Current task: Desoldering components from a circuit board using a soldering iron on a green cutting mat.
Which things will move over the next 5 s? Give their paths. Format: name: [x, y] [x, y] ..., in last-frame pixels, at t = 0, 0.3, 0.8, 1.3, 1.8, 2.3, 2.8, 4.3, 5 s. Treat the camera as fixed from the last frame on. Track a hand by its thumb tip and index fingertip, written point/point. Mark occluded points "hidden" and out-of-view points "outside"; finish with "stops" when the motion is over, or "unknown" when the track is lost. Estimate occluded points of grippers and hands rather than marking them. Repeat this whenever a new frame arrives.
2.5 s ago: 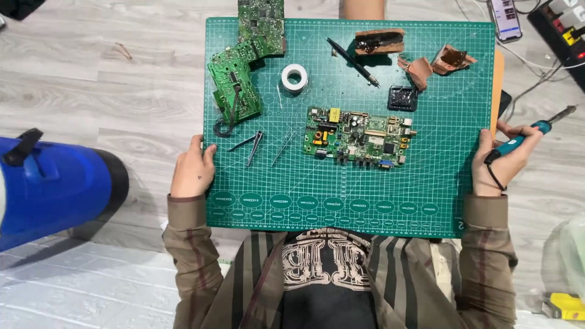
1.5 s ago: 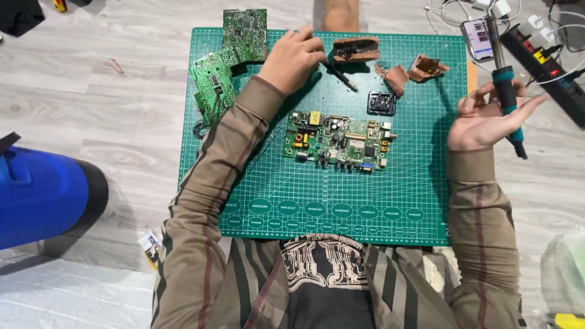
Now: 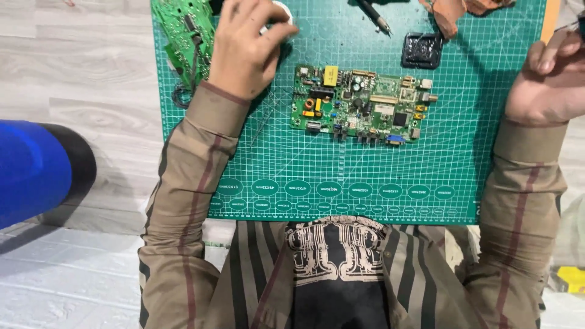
green circuit board with yellow transformer: [361, 106] [361, 106] [363, 106] [365, 107] [372, 105] [364, 107] [372, 113] [358, 136] [344, 136]
teal soldering iron: [580, 26] [571, 23] [569, 25] [569, 29] [566, 27] [569, 29] outside [579, 41] [584, 60]
left hand: [283, 32]/[292, 25] [280, 31]/[299, 31] [310, 122]/[294, 60] [301, 136]/[297, 60] [318, 131]/[306, 55] [309, 137]/[303, 61] [356, 89]/[345, 68] [369, 98]/[381, 74] [366, 101]/[388, 85]
right hand: outside/[580, 54] outside/[568, 63] outside/[566, 65] outside/[565, 63] [580, 55]/[557, 64] [581, 53]/[560, 68] outside outside/[573, 53] outside/[557, 60]

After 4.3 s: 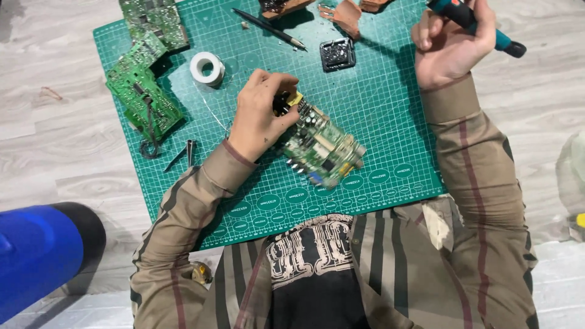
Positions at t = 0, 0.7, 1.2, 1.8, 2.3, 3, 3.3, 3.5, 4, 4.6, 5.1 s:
green circuit board with yellow transformer: [311, 140] [298, 142] [283, 134] [284, 134] [283, 138] [289, 138] [293, 146] [283, 140] [272, 112] [286, 113] [286, 113]
teal soldering iron: [450, 7] [462, 21] [461, 19] [457, 17] [457, 18] [454, 17] [454, 14] [456, 16] [449, 9] [482, 21] [448, 115]
thin metal tweezers: [219, 149] [219, 149] [219, 149] [219, 149] [219, 149] [219, 149] [219, 149] [219, 149] [219, 149] [210, 119] [281, 94]
left hand: [295, 105]/[296, 83] [295, 108]/[305, 90] [305, 117]/[305, 96] [315, 115]/[301, 101] [319, 126]/[309, 105] [330, 136]/[320, 113] [335, 159]/[335, 129] [323, 162]/[326, 125] [315, 125]/[299, 112] [198, 132]/[188, 132] [272, 97]/[281, 84]
right hand: [482, 2]/[451, 18] [477, 3]/[442, 27] [477, 2]/[439, 29] [475, 4]/[439, 22] [475, 2]/[439, 28] [473, 1]/[437, 29] [473, 1]/[440, 24] [477, 1]/[442, 27] [479, 0]/[445, 23] [501, 2]/[460, 28] [467, 108]/[463, 105]

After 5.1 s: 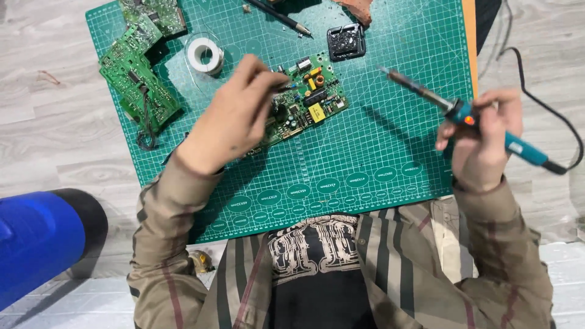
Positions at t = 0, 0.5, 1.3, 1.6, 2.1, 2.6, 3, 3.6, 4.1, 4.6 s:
green circuit board with yellow transformer: [286, 106] [286, 106] [286, 106] [286, 106] [286, 106] [286, 106] [282, 116] [276, 109] [275, 114] [276, 104]
teal soldering iron: [464, 115] [434, 148] [418, 139] [418, 139] [420, 141] [422, 140] [426, 141] [435, 137] stops
thin metal tweezers: [283, 89] [306, 90] [336, 92] [335, 91] [334, 92] [335, 91] [331, 96] [318, 111] [309, 123] [311, 131]
left hand: [273, 92]/[283, 78] [316, 72]/[332, 75] [323, 68]/[330, 80] [319, 66]/[327, 81] [324, 70]/[327, 78] [323, 73]/[330, 78] [326, 75]/[326, 83] [270, 118]/[302, 97] [326, 133]/[294, 125] [321, 146]/[293, 132]
right hand: [487, 109]/[481, 105] [439, 140]/[441, 139] [421, 134]/[426, 134] [421, 134]/[426, 134] [423, 134]/[428, 135] [425, 134]/[430, 134] [432, 134]/[435, 133] [444, 131]/[444, 130] stops

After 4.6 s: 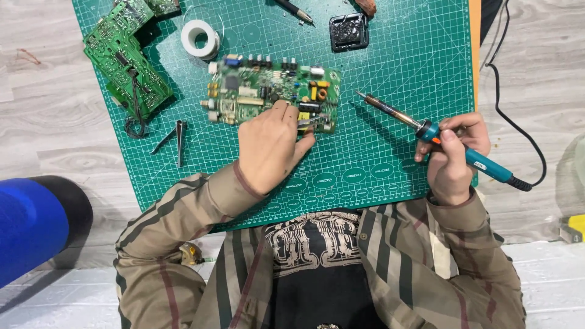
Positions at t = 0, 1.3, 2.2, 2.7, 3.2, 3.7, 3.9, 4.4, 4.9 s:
green circuit board with yellow transformer: [273, 93] [288, 73] [286, 81] stops
teal soldering iron: [434, 135] [413, 160] [370, 181] [365, 180] [364, 182] [362, 185] stops
thin metal tweezers: [309, 122] [296, 129] [283, 146] [285, 148] stops
left hand: [318, 138]/[290, 124] [299, 131]/[294, 118] [279, 148]/[267, 156] [280, 148]/[267, 161] [279, 148]/[268, 162] [280, 153]/[271, 164] stops
right hand: [445, 129]/[445, 129] [420, 157]/[420, 152] [369, 187]/[368, 184] [362, 188]/[363, 183] [361, 189]/[363, 186] [360, 194]/[362, 190] [355, 197]/[356, 191] [355, 197]/[354, 191] [360, 197]/[360, 191]

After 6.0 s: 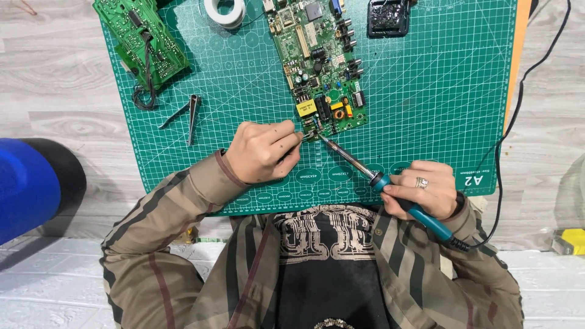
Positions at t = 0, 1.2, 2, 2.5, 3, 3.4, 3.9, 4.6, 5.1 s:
teal soldering iron: [385, 186] [387, 185] [372, 194] [369, 189] [368, 190] [369, 190] [368, 190] [373, 187] [369, 191]
right hand: [383, 198]/[382, 191] [384, 194]/[383, 189] [367, 200]/[369, 202] [368, 197]/[368, 198] [370, 201]/[364, 200] [371, 200]/[365, 198] [369, 202]/[365, 198] [369, 198]/[368, 195] [365, 203]/[367, 200]

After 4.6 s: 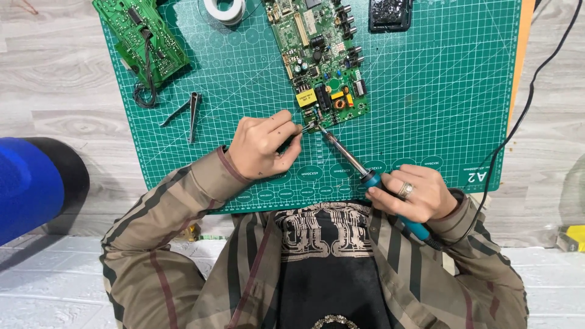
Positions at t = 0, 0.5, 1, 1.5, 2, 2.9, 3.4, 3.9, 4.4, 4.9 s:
teal soldering iron: [376, 184] [371, 187] [372, 188] [373, 186] [375, 186] [443, 166] [445, 162] [440, 164] [396, 170] [393, 171]
thin metal tweezers: [303, 130] [303, 130] [303, 131] [304, 130] [297, 134] [239, 71] stops
black pen-shaped tool: hidden hidden hidden hidden hidden outside outside [295, 125] [315, 149] [314, 148]
left hand: [299, 132]/[295, 138] [299, 132]/[295, 138] [299, 132]/[295, 138] [299, 132]/[296, 138] [300, 132]/[297, 134] outside outside [281, 149]/[283, 152] [313, 194]/[321, 188] [312, 187]/[323, 189]
right hand: [371, 194]/[370, 192] [368, 199]/[369, 196] [369, 198]/[370, 195] [368, 196]/[370, 194] [370, 200]/[373, 195] [446, 176]/[452, 170] [452, 164]/[459, 162] [449, 176]/[453, 162] [394, 180]/[396, 174] [389, 180]/[392, 175]

